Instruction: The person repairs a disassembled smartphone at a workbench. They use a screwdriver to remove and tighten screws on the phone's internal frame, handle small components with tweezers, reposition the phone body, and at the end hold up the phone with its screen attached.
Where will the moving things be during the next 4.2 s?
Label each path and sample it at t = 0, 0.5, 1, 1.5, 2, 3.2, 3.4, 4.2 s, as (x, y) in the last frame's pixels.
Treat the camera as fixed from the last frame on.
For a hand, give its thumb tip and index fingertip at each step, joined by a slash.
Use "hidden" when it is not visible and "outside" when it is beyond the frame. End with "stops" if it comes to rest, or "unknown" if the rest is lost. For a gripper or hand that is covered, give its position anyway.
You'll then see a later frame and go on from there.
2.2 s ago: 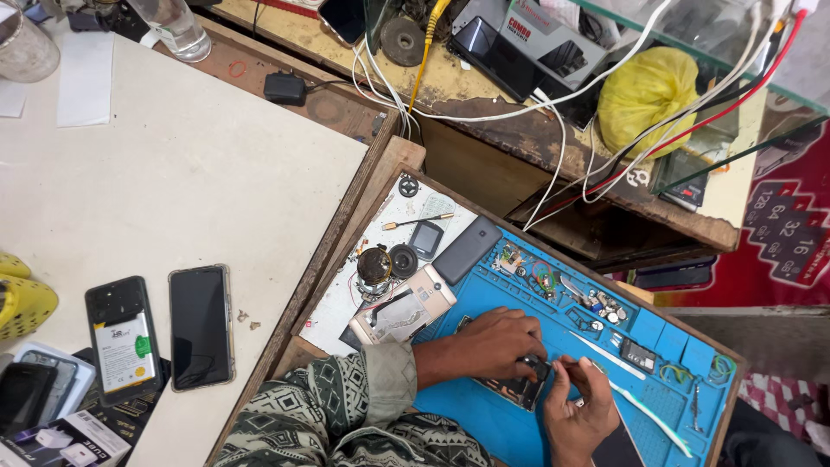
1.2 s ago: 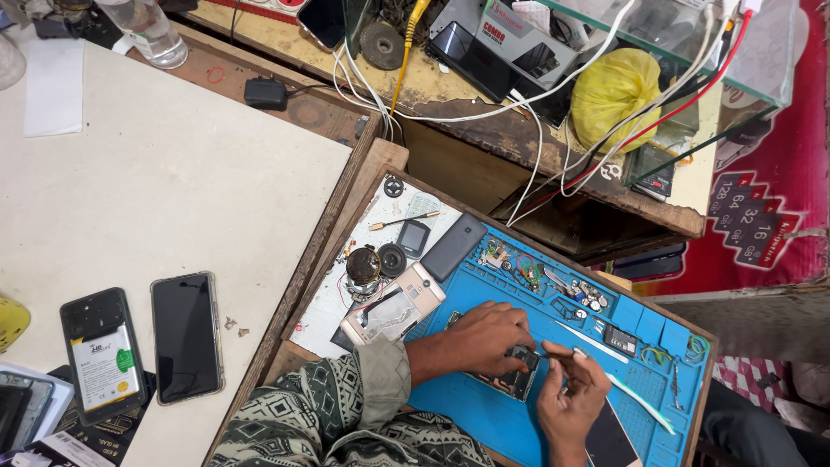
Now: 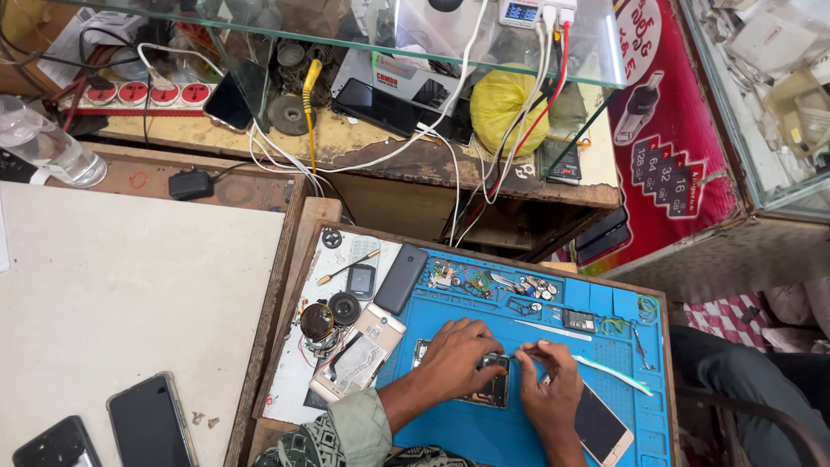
copper precision screwdriver: (525, 355) (514, 355) (529, 353) (538, 353) (536, 355) (534, 369) (529, 375) (520, 384)
left hand: (500, 376)/(499, 354) (504, 375)/(501, 358) (507, 373)/(505, 354) (513, 374)/(510, 360) (512, 373)/(510, 361) (477, 323)/(478, 317) (489, 335)/(486, 325) (477, 311)/(472, 283)
right hand: (519, 353)/(543, 339) (508, 365)/(543, 345) (525, 356)/(552, 337) (532, 357)/(566, 344) (534, 358)/(570, 347) (522, 376)/(555, 362) (517, 381)/(550, 369) (507, 384)/(531, 383)

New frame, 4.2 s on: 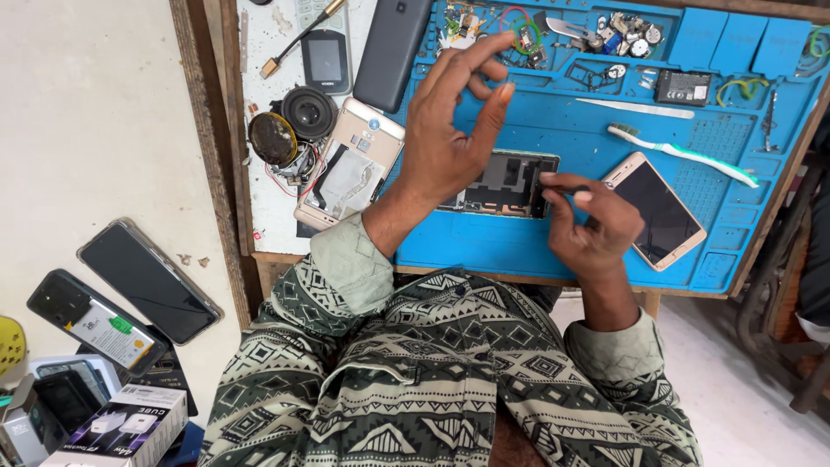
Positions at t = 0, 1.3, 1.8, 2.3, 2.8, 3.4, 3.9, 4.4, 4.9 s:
opened smartphone with mint-green frame: (493, 183) (490, 184) (511, 182) (504, 134) (504, 128) stops
copper precision screwdriver: (567, 189) (571, 184) (660, 193) (638, 181) (631, 177) (620, 180) (617, 180) stops
left hand: (513, 92)/(505, 41) (447, 230)/(462, 156) (466, 201)/(460, 172) (449, 141)/(463, 101) (449, 154)/(461, 87) (433, 123)/(456, 95) (435, 125)/(454, 89) (431, 110)/(453, 89) (431, 110)/(455, 88)
right hand: (547, 188)/(584, 192) (546, 188)/(594, 184) (653, 196)/(701, 173) (629, 185)/(664, 162) (617, 180)/(651, 158) (617, 187)/(641, 150) (608, 188)/(628, 151) (597, 185)/(624, 153) (598, 187)/(625, 155)

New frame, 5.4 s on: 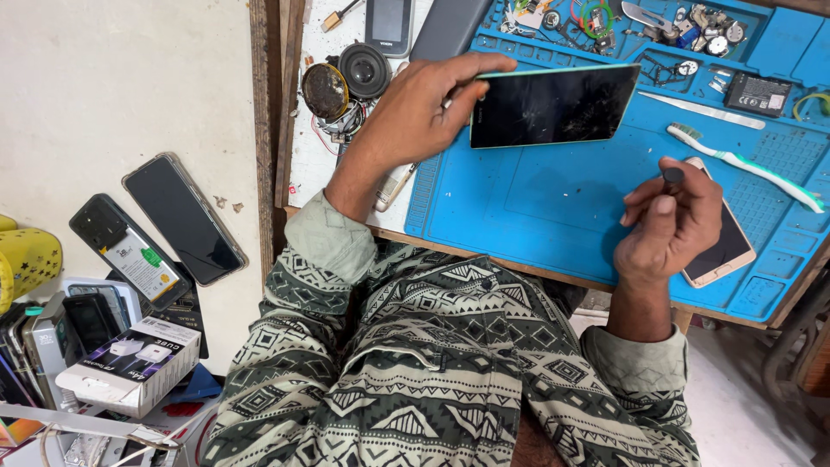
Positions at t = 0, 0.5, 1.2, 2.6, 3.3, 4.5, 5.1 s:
opened smartphone with mint-green frame: (551, 108) (540, 165) (531, 157) stops
copper precision screwdriver: (668, 187) (688, 182) (635, 181) (638, 163) (626, 152) (646, 169) (663, 176)
left hand: (488, 87)/(512, 59) (467, 191)/(495, 172) (539, 215)/(577, 148) (493, 23)/outside (496, 5)/(507, 5) (574, 185)/(581, 161) (543, 55)/(552, 41)
right hand: (669, 194)/(671, 164) (685, 188)/(699, 175) (622, 185)/(678, 188) (602, 166)/(675, 164) (604, 153)/(660, 147) (632, 173)/(703, 172) (646, 175)/(720, 177)

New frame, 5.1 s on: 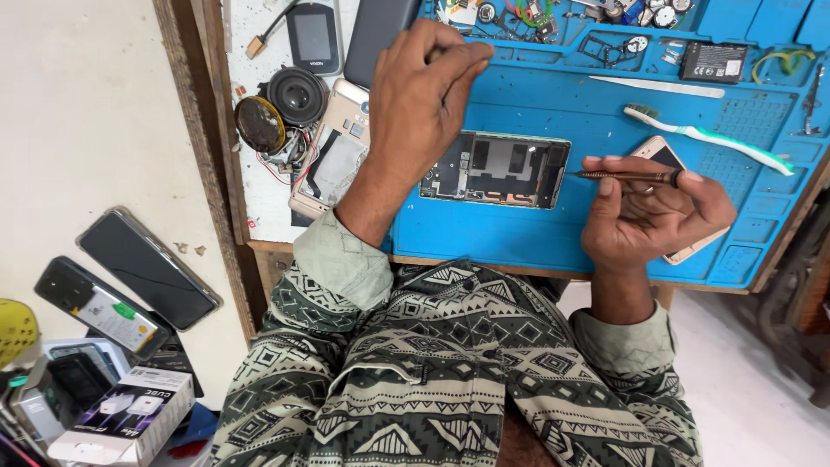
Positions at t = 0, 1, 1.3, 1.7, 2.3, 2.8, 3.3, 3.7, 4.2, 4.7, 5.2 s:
copper precision screwdriver: (625, 175) (597, 209) (588, 204) (585, 211) (570, 207) (582, 203) (586, 203) (583, 201) (589, 204) (591, 207) (592, 199)
left hand: (487, 67)/(493, 52) (515, 226)/(567, 152) (517, 217)/(571, 142) (518, 216)/(570, 137) (521, 225)/(564, 143) (429, 90)/(502, 63) (456, 93)/(522, 72) (487, 95)/(530, 76) (527, 110)/(536, 82) (534, 115)/(538, 83) (530, 180)/(535, 122)
right hand: (609, 174)/(680, 174) (584, 206)/(645, 209) (567, 204)/(622, 206) (559, 204)/(610, 209) (537, 217)/(581, 217) (559, 200)/(621, 209) (567, 204)/(615, 202) (563, 205)/(618, 205) (570, 204)/(623, 200) (565, 211)/(631, 210) (573, 202)/(630, 200)

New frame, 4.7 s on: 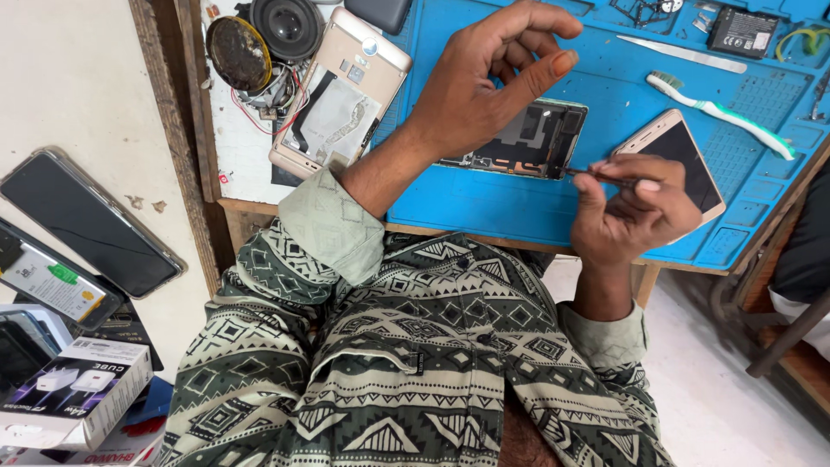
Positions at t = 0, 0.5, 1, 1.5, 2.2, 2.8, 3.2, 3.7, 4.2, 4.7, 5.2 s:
opened smartphone with mint-green frame: (506, 136) (506, 136) (508, 146) (517, 149) (533, 132) (526, 129) (527, 128) (523, 128) (522, 125) (524, 124) (517, 129)
copper precision screwdriver: (606, 179) (605, 171) (619, 162) (667, 135) (699, 95) (699, 91) (696, 90) (685, 94) (686, 94) (686, 92) (676, 115)
left hand: (565, 71)/(572, 34) (550, 145)/(567, 78) (450, 179)/(477, 128) (478, 177)/(480, 136) (493, 158)/(480, 121) (483, 156)/(469, 122) (479, 154)/(456, 125) (471, 156)/(451, 127) (471, 157)/(456, 125) (469, 158)/(457, 122) (468, 170)/(471, 121)
right hand: (577, 183)/(649, 185) (583, 173)/(648, 174) (599, 161)/(670, 156) (651, 146)/(741, 119) (681, 119)/(780, 79) (679, 113)/(773, 77) (666, 107)/(781, 64) (656, 107)/(779, 60) (653, 102)/(774, 62) (653, 107)/(775, 61) (643, 130)/(763, 93)

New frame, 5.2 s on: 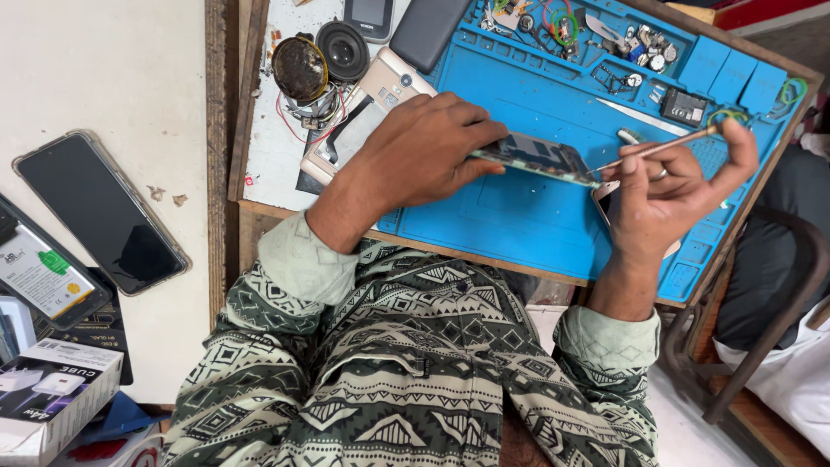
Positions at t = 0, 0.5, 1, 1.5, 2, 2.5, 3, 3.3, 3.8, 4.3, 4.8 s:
opened smartphone with mint-green frame: (525, 156) (508, 160) (529, 146) stops
copper precision screwdriver: (655, 149) (601, 199) (634, 191) (620, 185) (662, 187) (598, 195) (592, 197) (585, 199) (573, 200) (576, 178) (561, 174)
left hand: (495, 174)/(501, 134) (461, 187)/(503, 133) (518, 186)/(532, 139) (568, 190)/(564, 176) (573, 65)/(564, 53) (571, 119)/(576, 105) (552, 173)/(569, 147) (552, 169)/(569, 145) (555, 162)/(565, 143) (543, 163)/(565, 143) (537, 183)/(549, 170)
right hand: (630, 159)/(718, 135) (570, 201)/(633, 201) (601, 191)/(682, 195) (589, 187)/(672, 187) (629, 182)/(715, 189) (572, 197)/(633, 196) (566, 198)/(624, 196) (555, 201)/(612, 202) (550, 199)/(594, 199) (568, 170)/(608, 165) (554, 160)/(598, 143)

